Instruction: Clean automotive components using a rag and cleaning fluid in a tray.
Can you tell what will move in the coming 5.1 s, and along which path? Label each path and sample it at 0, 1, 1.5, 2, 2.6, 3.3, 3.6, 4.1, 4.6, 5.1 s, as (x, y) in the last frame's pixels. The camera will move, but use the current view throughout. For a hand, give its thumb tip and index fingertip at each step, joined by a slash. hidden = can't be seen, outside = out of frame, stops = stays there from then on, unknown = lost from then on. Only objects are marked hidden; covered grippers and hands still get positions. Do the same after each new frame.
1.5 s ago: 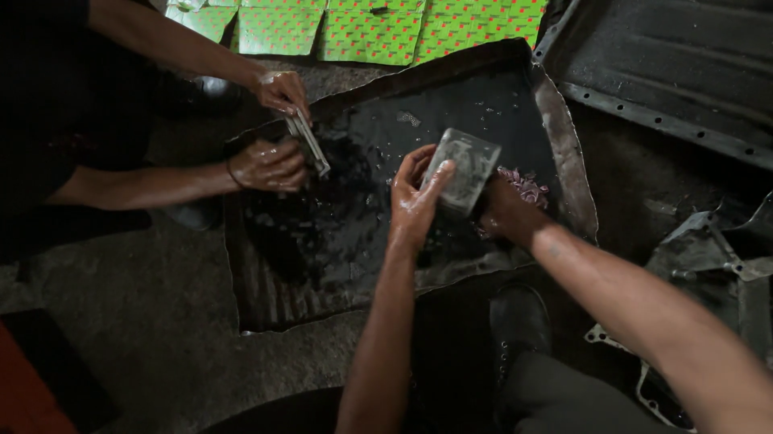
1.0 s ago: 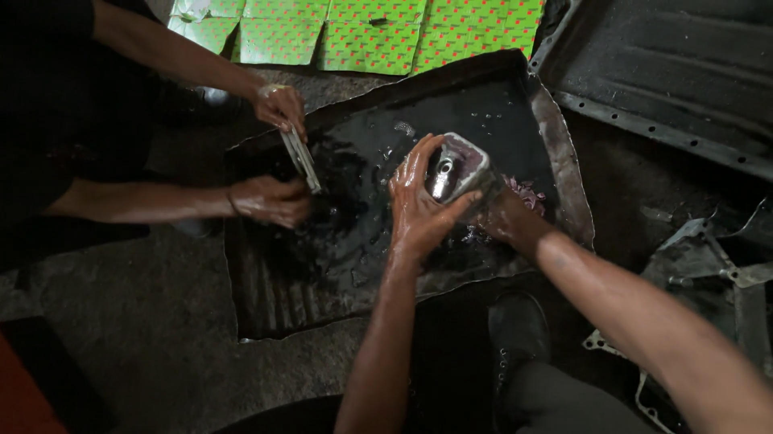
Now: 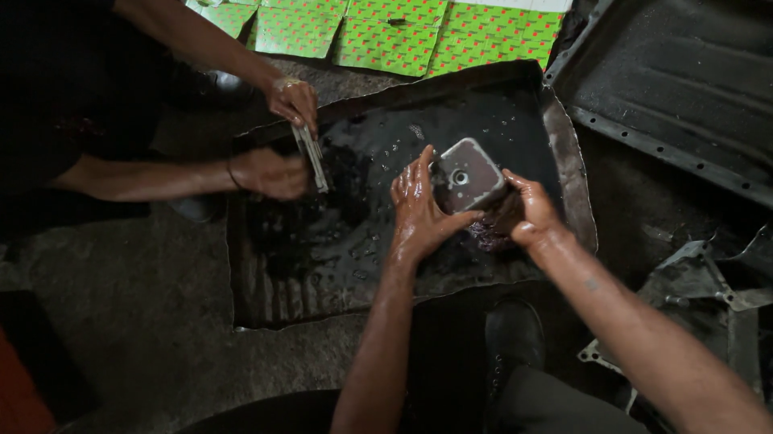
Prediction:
square metal rocker cover: (469, 177) (472, 176) (430, 173) (419, 183) (435, 187) (466, 167) (475, 162) (486, 158) outside outside
left hand: (480, 223)/(426, 145) (477, 224)/(435, 148) (407, 179)/(420, 169) (374, 181)/(410, 165) (382, 183)/(414, 167) (478, 203)/(434, 135) (484, 203)/(441, 122) (481, 198)/(473, 111) outside outside
right hand: (505, 169)/(489, 176) (511, 157)/(490, 166) (472, 197)/(454, 208) (478, 206)/(471, 193) (480, 216)/(476, 190) (484, 224)/(483, 196) (480, 227)/(484, 195) (478, 229)/(493, 195) (481, 222)/(496, 173) (488, 237)/(500, 190)

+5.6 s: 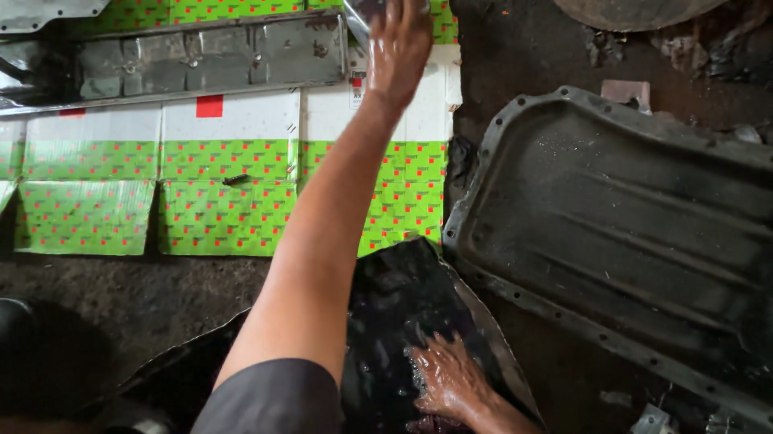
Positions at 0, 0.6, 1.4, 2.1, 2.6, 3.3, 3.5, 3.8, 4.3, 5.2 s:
square metal rocker cover: hidden hidden hidden outside (705, 357) (718, 404) (728, 425) (564, 394) (382, 365) (342, 429)
wet purple rag: (432, 424) (432, 424) (432, 424) (432, 424) (432, 424) (432, 424) (432, 424) (432, 424) (340, 417) outside
left hand: (411, 42)/(426, 13) (397, 61)/(391, 29) (402, 361)/(396, 329) (436, 404)/(433, 364) (440, 392)/(432, 356) (435, 393)/(433, 356) (431, 380)/(432, 359) (398, 375)/(400, 366) (387, 422)/(356, 384) (313, 417)/(309, 399)
right hand: (419, 405)/(413, 345) (418, 391)/(419, 355) (407, 379)/(403, 345) (467, 432)/(457, 425) (652, 346)/(741, 343) outside outside (622, 401)/(599, 386) (416, 343)/(417, 343) (388, 392)/(384, 370)

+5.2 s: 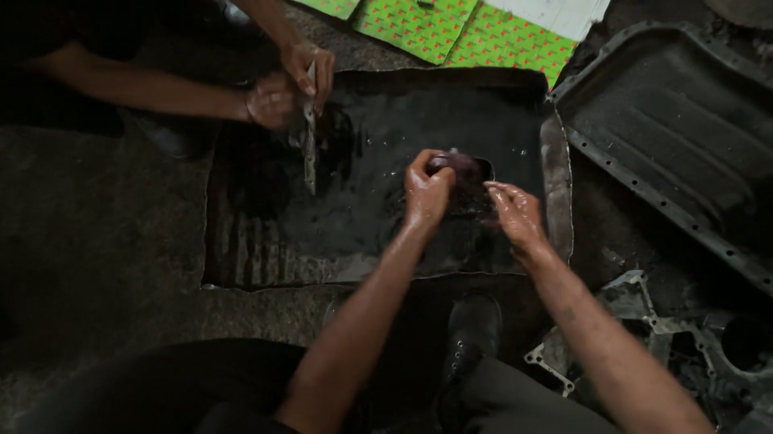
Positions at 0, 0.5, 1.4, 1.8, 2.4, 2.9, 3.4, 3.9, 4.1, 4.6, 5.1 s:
square metal rocker cover: (469, 184) (470, 193) (481, 195) (477, 218) (472, 203) (478, 200) (476, 209) (470, 211) (466, 209) (465, 198) (467, 225)
wet purple rag: (454, 174) (493, 185) (498, 200) (479, 210) (515, 205) (532, 188) (512, 215) (512, 209) (512, 194) (516, 200) (465, 195)
left hand: (447, 173)/(447, 162) (469, 163)/(486, 164) (476, 186)/(476, 189) (466, 187)/(462, 194) (493, 217)/(485, 204) (490, 238)/(493, 232) (467, 191)/(473, 192) (456, 191)/(451, 190) (464, 201)/(465, 195) (473, 220)/(473, 203) (472, 241)/(482, 217)
right hand: (492, 191)/(489, 183) (505, 154)/(486, 167) (497, 178)/(479, 191) (478, 190)/(462, 197) (514, 169)/(514, 178) (540, 159)/(538, 163) (514, 219)/(520, 190) (516, 239)/(501, 217) (524, 235)/(507, 204) (515, 210)/(514, 186) (474, 229)/(458, 206)

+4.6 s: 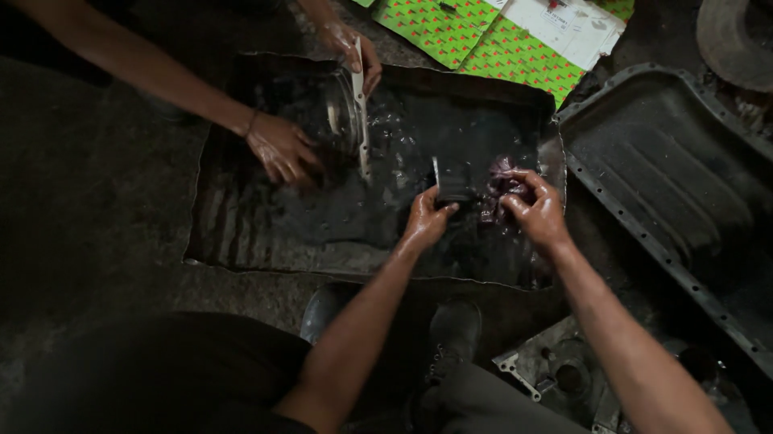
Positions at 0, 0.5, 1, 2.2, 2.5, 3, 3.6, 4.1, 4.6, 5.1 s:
square metal rocker cover: (454, 183) (452, 211) (460, 199) (458, 196) (466, 192) (454, 190) (461, 188) (456, 187) (477, 175) (466, 171)
wet purple rag: (504, 190) (457, 180) (459, 165) (461, 159) (444, 186) (450, 158) (442, 188) (462, 162) (500, 145) (508, 176)
left hand: (457, 207)/(459, 190) (453, 228)/(465, 205) (465, 220)/(466, 197) (463, 218)/(463, 199) (451, 219)/(458, 207) (458, 214)/(458, 197) (451, 220)/(457, 201) (455, 215)/(456, 200) (473, 172)/(472, 160) (465, 180)/(466, 176)
right hand: (501, 200)/(503, 177) (459, 214)/(448, 190) (466, 179)/(458, 148) (474, 188)/(462, 176) (466, 231)/(451, 203) (462, 161)/(458, 149) (459, 216)/(448, 192) (465, 156)/(465, 147) (508, 158)/(502, 144) (507, 175)/(510, 160)

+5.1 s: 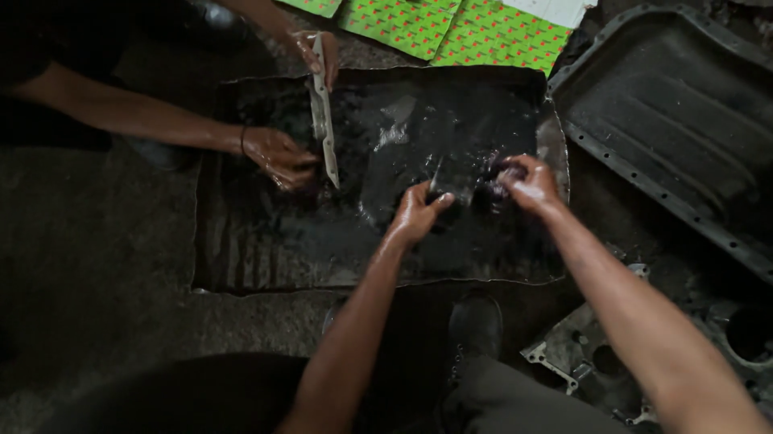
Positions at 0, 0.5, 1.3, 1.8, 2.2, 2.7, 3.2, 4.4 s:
square metal rocker cover: (452, 187) (451, 194) (442, 200) (438, 197) (436, 199) (439, 199) (444, 206) (437, 199)
wet purple rag: (504, 180) (443, 190) (436, 182) (437, 177) (438, 178) (442, 176) (445, 179) (437, 172)
left hand: (452, 197)/(453, 191) (435, 219)/(451, 189) (435, 222)/(445, 190) (439, 213)/(429, 188) (434, 215)/(436, 189) (452, 219)/(431, 183) (458, 237)/(432, 191) (450, 226)/(426, 187)
right hand: (502, 179)/(502, 163) (464, 217)/(447, 188) (451, 202)/(439, 186) (454, 189)/(439, 165) (454, 196)/(446, 174) (452, 182)/(449, 163) (455, 181)/(458, 177) (447, 180)/(448, 165)

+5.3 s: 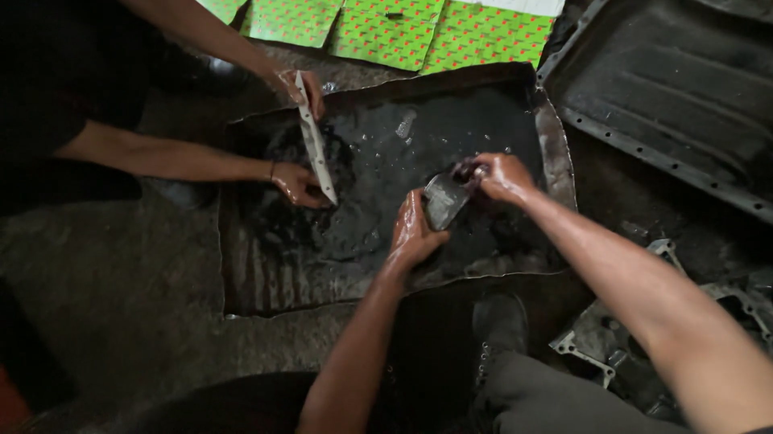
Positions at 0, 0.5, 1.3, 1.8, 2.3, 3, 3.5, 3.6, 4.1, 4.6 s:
square metal rocker cover: (444, 200) (446, 194) (433, 189) (442, 215) (452, 228) (446, 211) (437, 218) (430, 217) (427, 226) (429, 218)
wet purple rag: (470, 172) (476, 175) (489, 180) (436, 185) (462, 188) (451, 188) (442, 176) (438, 185) (422, 201) (447, 191)
left hand: (447, 235)/(423, 191) (442, 230)/(423, 193) (444, 217)/(416, 191) (461, 237)/(451, 196) (458, 263)/(440, 223) (461, 230)/(433, 207) (449, 244)/(422, 203) (445, 242)/(414, 199) (440, 229)/(418, 189) (434, 246)/(415, 219)
right hand: (473, 178)/(471, 167) (480, 196)/(477, 163) (492, 177)/(492, 163) (438, 211)/(433, 180) (453, 181)/(465, 175) (458, 191)/(456, 185) (439, 157)/(448, 147) (431, 193)/(437, 182) (426, 216)/(422, 193) (445, 189)/(446, 189)

